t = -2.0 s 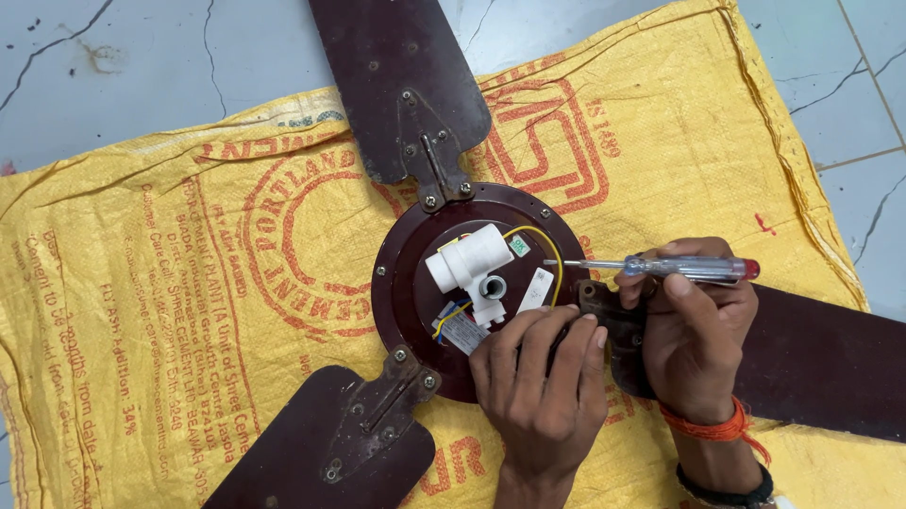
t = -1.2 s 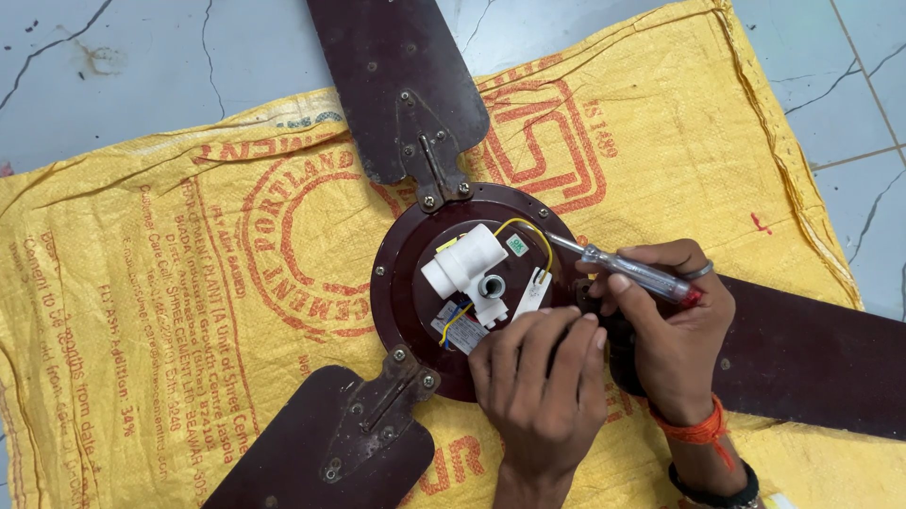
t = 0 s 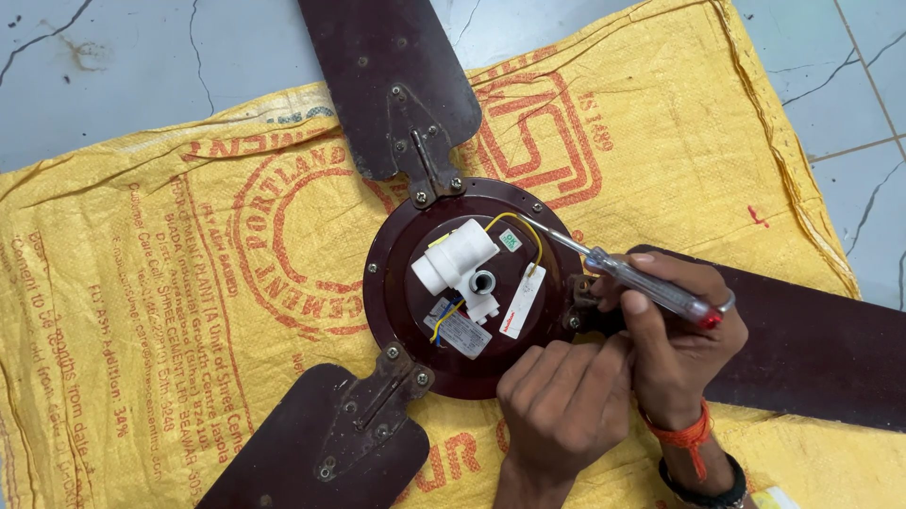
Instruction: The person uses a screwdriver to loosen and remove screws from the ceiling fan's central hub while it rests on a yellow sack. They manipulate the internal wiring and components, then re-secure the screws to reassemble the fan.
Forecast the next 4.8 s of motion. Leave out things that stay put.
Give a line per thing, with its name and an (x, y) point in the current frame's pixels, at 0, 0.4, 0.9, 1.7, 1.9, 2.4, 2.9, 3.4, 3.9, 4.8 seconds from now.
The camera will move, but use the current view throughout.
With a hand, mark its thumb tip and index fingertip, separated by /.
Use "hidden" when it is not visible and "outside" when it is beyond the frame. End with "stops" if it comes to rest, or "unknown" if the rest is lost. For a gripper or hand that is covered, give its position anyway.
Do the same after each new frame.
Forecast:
clear screwdriver with red cap: (630, 274) (608, 273) (621, 296) (599, 275) (601, 272) (623, 259) (676, 240) outside (721, 214) (711, 210)
left hand: (617, 343)/(613, 335) (604, 345)/(605, 337) (612, 349)/(614, 335) (613, 346)/(608, 346) (614, 343)/(610, 335) (626, 341)/(615, 333) (624, 345)/(616, 332) (642, 372)/(650, 361) (619, 355)/(623, 347) (580, 336)/(577, 326)
right hand: (631, 287)/(641, 263) (606, 286)/(616, 259) (621, 301)/(622, 282) (601, 291)/(613, 259) (601, 288)/(613, 256) (631, 275)/(635, 246) (688, 259)/(685, 237) outside (719, 219)/(722, 206) (699, 214)/(714, 200)

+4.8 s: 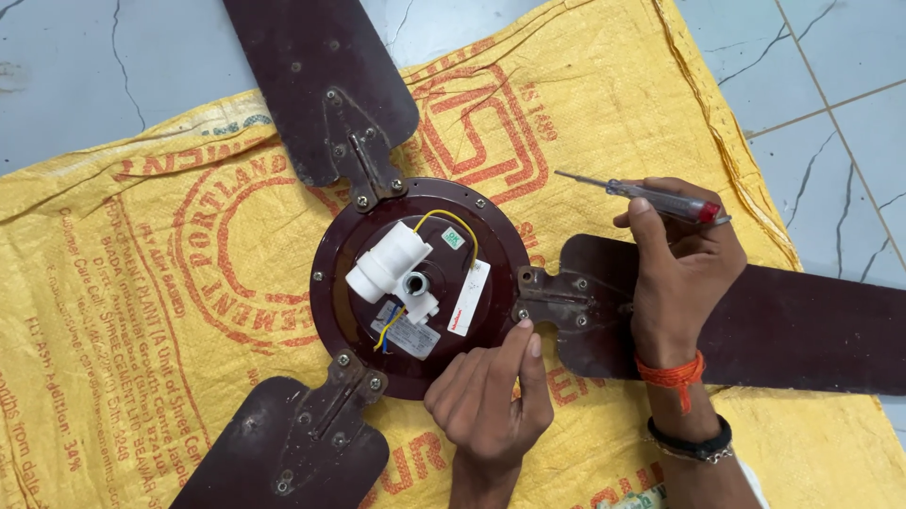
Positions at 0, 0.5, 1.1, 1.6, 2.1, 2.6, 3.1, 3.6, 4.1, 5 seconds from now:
clear screwdriver with red cap: (648, 197) (677, 195) (667, 185) (662, 199) (667, 250) (612, 317) (556, 318) (587, 270) (573, 301) (543, 316)
left hand: (526, 330)/(522, 320) (503, 338)/(495, 334) (414, 414)/(405, 394) (428, 391)/(415, 379) (500, 325)/(501, 317) (499, 321)/(508, 312) (496, 332)/(505, 315) (481, 333)/(493, 313) (513, 320)/(513, 294) (523, 325)/(515, 310)
right hand: (637, 202)/(651, 187) (683, 197)/(693, 182) (678, 208)/(682, 188) (662, 213)/(668, 198) (660, 250)/(662, 233) (584, 317)/(607, 283) (521, 327)/(533, 300) (540, 310)/(538, 278) (534, 327)/(530, 296) (532, 322)/(527, 311)

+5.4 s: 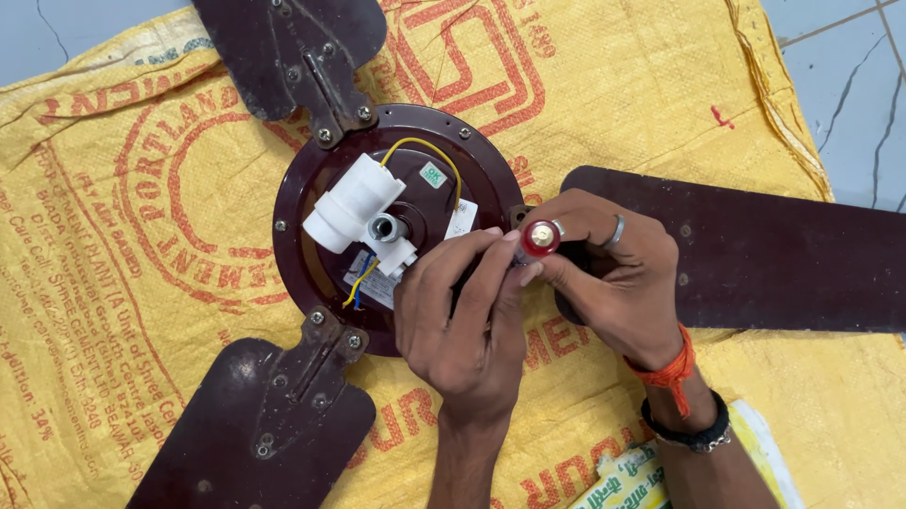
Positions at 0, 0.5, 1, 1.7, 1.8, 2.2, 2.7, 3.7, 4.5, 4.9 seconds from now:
clear screwdriver with red cap: (535, 242) (555, 229) (552, 239) (541, 259) (549, 260) (561, 235) (556, 236) (534, 272) (566, 235) (568, 228)
left hand: (535, 258)/(513, 236) (521, 266)/(512, 231) (535, 258)/(512, 239) (539, 262)/(513, 244) (544, 267)/(515, 246) (531, 259)/(523, 224) (526, 260)/(511, 240) (541, 264)/(514, 239) (529, 261)/(516, 242) (513, 256)/(515, 219)

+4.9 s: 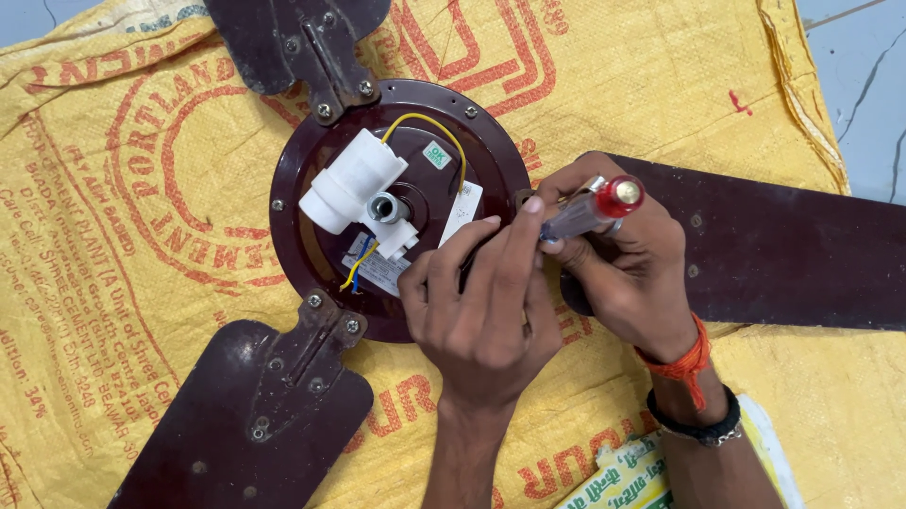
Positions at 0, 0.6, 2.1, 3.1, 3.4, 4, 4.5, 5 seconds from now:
clear screwdriver with red cap: (585, 213) (611, 239) (612, 213) (703, 163) (702, 151) (693, 173) (594, 244) (564, 238)
left hand: (524, 242)/(530, 202) (514, 240)/(534, 205) (508, 255)/(532, 207) (535, 240)/(534, 209) (554, 254)/(539, 238) (528, 231)/(521, 223) (474, 255)/(483, 238) (426, 274)/(437, 254)
right hand: (538, 235)/(543, 222) (536, 262)/(537, 226) (544, 234)/(556, 196) (609, 198)/(640, 147) (614, 190)/(638, 146) (598, 190)/(617, 170) (575, 190)/(566, 185) (576, 203)/(568, 187)

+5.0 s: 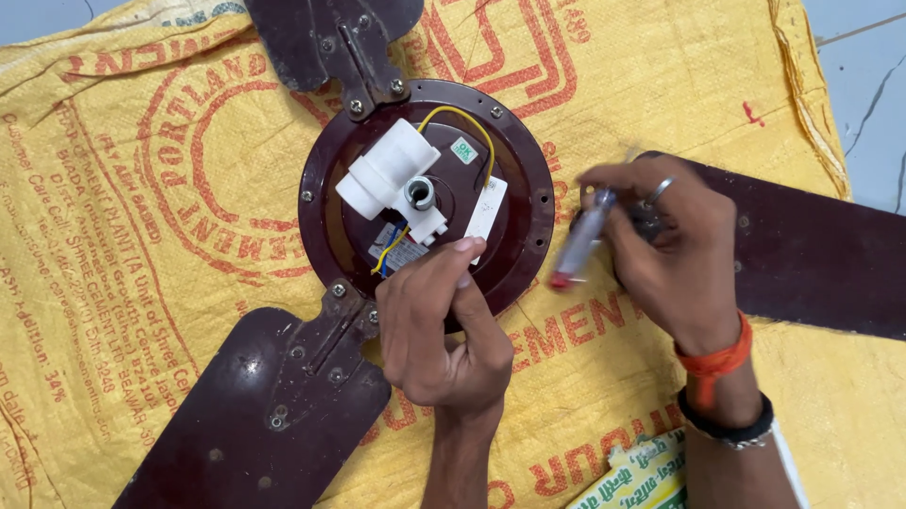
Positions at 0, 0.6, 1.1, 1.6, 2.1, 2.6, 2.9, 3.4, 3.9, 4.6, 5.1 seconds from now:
clear screwdriver with red cap: (585, 236) (634, 254) (626, 271) (610, 285) (672, 213) (667, 219) (641, 235) (571, 267) (659, 223) (626, 227) (614, 239)
maroon ceiling fan: (426, 206) (426, 206) (426, 206) (426, 206) (426, 206) (426, 206) (426, 206) (433, 212) (419, 216) (410, 210) (408, 212)
left hand: (451, 267)/(465, 247) (439, 270)/(445, 250) (436, 270)/(441, 247) (439, 268)/(444, 245) (429, 272)/(433, 247) (434, 270)/(439, 244) (433, 272)/(438, 246) (429, 274)/(437, 251) (434, 272)/(459, 254) (506, 296)/(533, 274) (491, 289)/(510, 272)
right hand: (598, 202)/(589, 187) (581, 263)/(571, 257) (576, 284)/(563, 292) (563, 301)/(547, 306) (630, 213)/(623, 188) (584, 210)/(594, 203) (567, 222)/(579, 214) (517, 266)/(541, 271) (584, 200)/(582, 207) (555, 231)/(558, 236) (545, 237)/(551, 242)

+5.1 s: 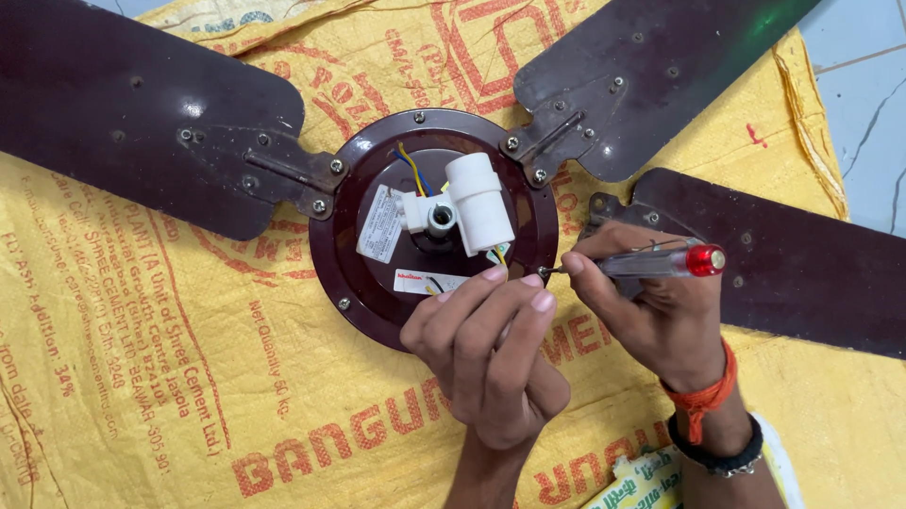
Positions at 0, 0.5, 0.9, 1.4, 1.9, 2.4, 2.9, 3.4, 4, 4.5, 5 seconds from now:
clear screwdriver with red cap: (640, 264) (631, 280) (624, 284) (786, 218) (630, 241) (656, 208) (659, 225) (672, 225) (644, 242) (655, 234) (674, 250)
left hand: (519, 315)/(543, 301) (527, 314)/(547, 292) (534, 303)/(543, 282) (505, 281)/(512, 241) (503, 278)/(520, 251) (494, 290)/(506, 263) (563, 283)/(594, 282) (564, 272)/(584, 267) (543, 280)/(567, 259) (560, 274)/(571, 251) (564, 259)/(570, 229)
right hand: (568, 258)/(574, 263) (555, 295)/(557, 283) (548, 307)/(555, 291) (677, 218)/(650, 223) (579, 221)/(577, 196) (597, 208)/(590, 206) (595, 214)/(592, 200) (593, 260)/(619, 197) (582, 259)/(602, 207) (600, 255)/(617, 213) (587, 267)/(632, 197)

